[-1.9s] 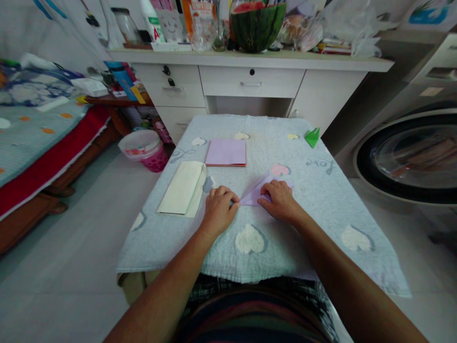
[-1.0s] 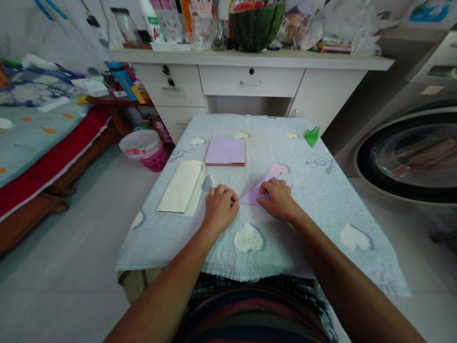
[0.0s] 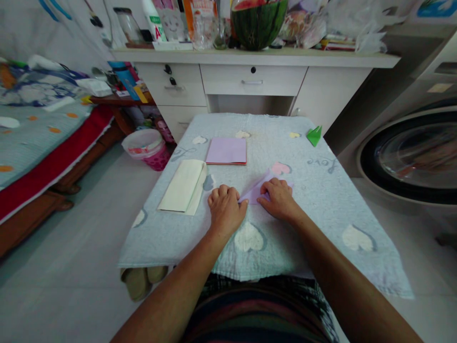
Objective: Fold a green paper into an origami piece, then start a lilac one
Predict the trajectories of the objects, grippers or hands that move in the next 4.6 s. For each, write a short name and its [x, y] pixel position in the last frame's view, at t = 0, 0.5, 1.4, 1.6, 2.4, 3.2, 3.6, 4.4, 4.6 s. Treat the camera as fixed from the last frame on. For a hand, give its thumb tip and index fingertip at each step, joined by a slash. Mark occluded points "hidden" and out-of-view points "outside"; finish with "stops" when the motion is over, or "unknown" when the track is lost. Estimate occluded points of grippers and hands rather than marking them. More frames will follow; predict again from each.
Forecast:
left hand: [245, 201]/[238, 199] [242, 202]/[237, 199] [231, 204]/[235, 200] [236, 204]/[235, 199] [234, 204]/[236, 198] [261, 230]/[259, 211] stops

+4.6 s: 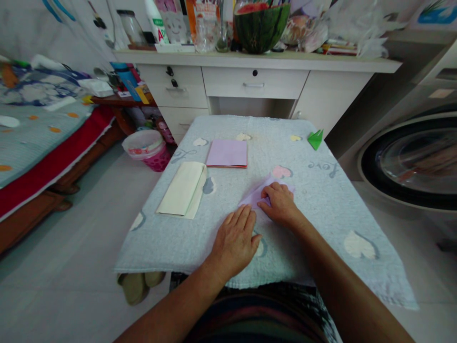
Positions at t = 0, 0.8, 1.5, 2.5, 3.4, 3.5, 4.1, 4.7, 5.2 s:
left hand: [259, 235]/[257, 214] [253, 238]/[251, 224] [267, 234]/[262, 209] [269, 236]/[268, 209] [269, 235]/[266, 208] unknown
right hand: [260, 203]/[262, 198] [260, 202]/[262, 198] [265, 201]/[270, 195] [281, 201]/[284, 204] [281, 197]/[284, 203] [281, 198]/[284, 203] [280, 197]/[281, 198] [261, 203]/[272, 198] [269, 204]/[278, 197]

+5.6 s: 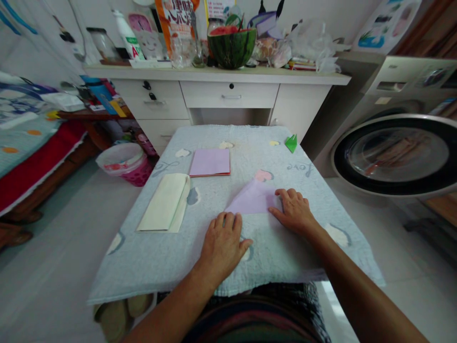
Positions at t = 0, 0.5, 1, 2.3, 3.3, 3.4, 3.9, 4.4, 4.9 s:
lilac origami paper: [254, 199] [256, 198] [254, 198] [247, 195] [244, 196] [243, 197] [244, 195] [245, 196] [245, 199]
left hand: [249, 240]/[241, 215] [248, 240]/[242, 216] [242, 225]/[244, 203] [233, 216]/[235, 217] [225, 212]/[230, 212] [225, 212]/[229, 213] [224, 211]/[227, 211] [222, 212]/[225, 211] [219, 211]/[224, 199]
right hand: [271, 207]/[276, 195] [278, 200]/[276, 195] [263, 206]/[266, 205] [254, 220]/[247, 220] [257, 219]/[249, 213] [256, 224]/[243, 209] [252, 215]/[243, 214] [251, 215]/[252, 216] [255, 225]/[243, 206]

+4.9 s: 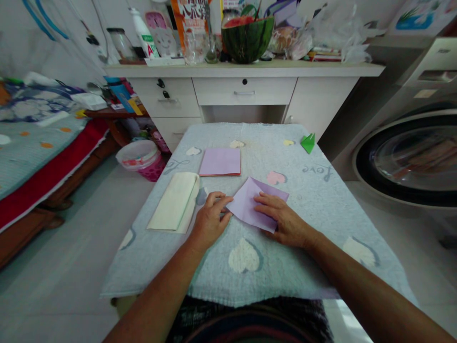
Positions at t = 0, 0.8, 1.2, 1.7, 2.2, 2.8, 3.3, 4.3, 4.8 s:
left hand: [228, 214]/[234, 202] [234, 214]/[239, 207] [227, 210]/[236, 207] [219, 210]/[229, 208] [218, 210]/[228, 207] [229, 212]/[232, 207] [232, 211]/[234, 211] [231, 215]/[230, 213] [230, 211]/[229, 212]
right hand: [265, 232]/[253, 211] [267, 227]/[255, 215] [266, 224]/[266, 213] [271, 208]/[271, 201] [283, 204]/[269, 197] [274, 214]/[266, 193] [260, 227]/[249, 215] [262, 212]/[262, 213] [264, 209]/[265, 205]

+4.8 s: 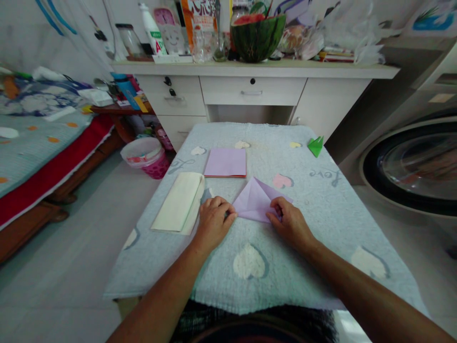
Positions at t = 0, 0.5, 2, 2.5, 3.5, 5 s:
right hand: [270, 213]/[271, 208] [274, 211]/[275, 200] [264, 213]/[264, 217] [249, 209]/[256, 206] [247, 210]/[248, 210] [247, 211]/[248, 210]

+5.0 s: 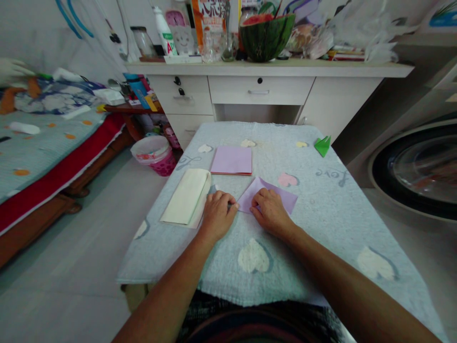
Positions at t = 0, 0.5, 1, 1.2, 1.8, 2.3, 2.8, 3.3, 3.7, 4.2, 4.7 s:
left hand: [235, 204]/[235, 205] [234, 207]/[235, 207] [227, 207]/[234, 206] [228, 204]/[234, 205] [239, 207]/[234, 205] [237, 207]/[235, 206] [246, 224]/[251, 216] [261, 237]/[256, 214] stops
right hand: [252, 208]/[253, 207] [252, 207]/[253, 207] [252, 208]/[253, 207] [252, 208]/[253, 207] [253, 207]/[253, 206] [252, 208]/[253, 207] [253, 209]/[253, 205] [258, 206]/[257, 199] [268, 206]/[272, 205] [272, 211]/[275, 211] [279, 206]/[281, 211]

